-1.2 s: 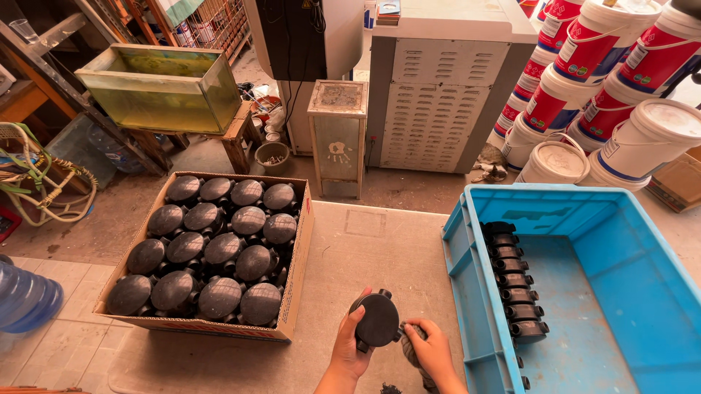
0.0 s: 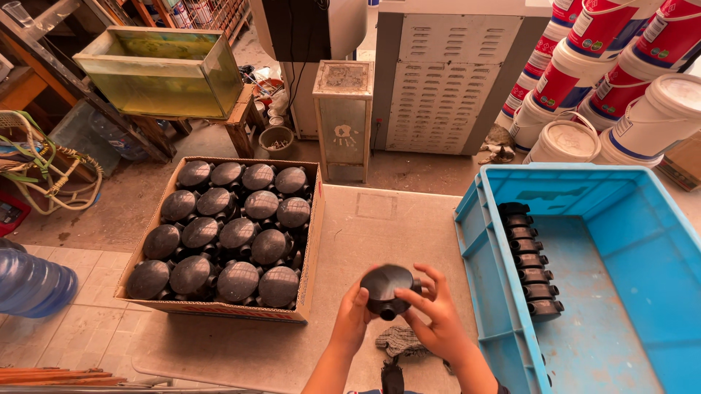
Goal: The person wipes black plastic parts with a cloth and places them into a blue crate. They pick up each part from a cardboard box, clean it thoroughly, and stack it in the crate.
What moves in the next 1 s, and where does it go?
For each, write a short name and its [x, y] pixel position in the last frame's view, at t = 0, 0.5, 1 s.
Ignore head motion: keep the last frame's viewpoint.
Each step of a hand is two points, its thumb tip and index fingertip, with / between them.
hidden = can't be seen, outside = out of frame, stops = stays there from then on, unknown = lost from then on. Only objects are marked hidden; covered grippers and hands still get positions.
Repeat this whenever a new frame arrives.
round black plastic part: [389, 290] [373, 264] [363, 267]
left hand: [367, 294]/[379, 273] [372, 300]/[349, 254] [355, 299]/[366, 257]
right hand: [405, 315]/[397, 298] [395, 300]/[412, 260] [377, 311]/[392, 301]

